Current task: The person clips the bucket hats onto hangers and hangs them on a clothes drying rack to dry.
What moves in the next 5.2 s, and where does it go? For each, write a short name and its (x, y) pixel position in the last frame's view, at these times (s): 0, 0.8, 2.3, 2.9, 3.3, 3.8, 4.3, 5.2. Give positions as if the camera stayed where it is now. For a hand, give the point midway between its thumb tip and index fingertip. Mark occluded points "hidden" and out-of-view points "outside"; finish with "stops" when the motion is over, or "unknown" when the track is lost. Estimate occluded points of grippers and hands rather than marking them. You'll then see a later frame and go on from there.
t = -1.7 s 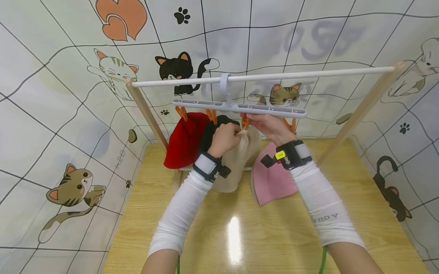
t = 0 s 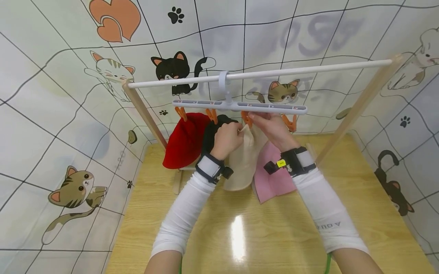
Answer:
pink bucket hat: (274, 176) (274, 176) (274, 176) (274, 176) (286, 159) (283, 159) (280, 162) (268, 168)
left hand: (246, 131) (248, 130) (269, 138) (289, 163) (299, 174) (302, 179) (295, 187) (282, 190)
right hand: (253, 109) (296, 115) (283, 120) (284, 121) (284, 123) (283, 125) (284, 125) (282, 128)

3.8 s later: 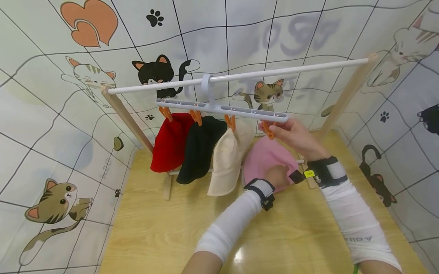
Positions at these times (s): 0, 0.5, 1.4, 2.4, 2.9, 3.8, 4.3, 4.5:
pink bucket hat: (269, 161) (267, 162) (255, 169) (253, 169) (256, 168) (265, 166) stops
left hand: (290, 177) (285, 185) (272, 189) (270, 187) unknown

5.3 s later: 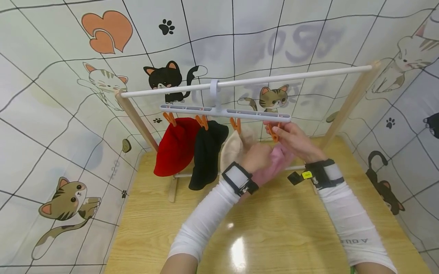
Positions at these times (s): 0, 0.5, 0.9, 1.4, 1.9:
left hand: (272, 159) (271, 157) (273, 150) (273, 148) unknown

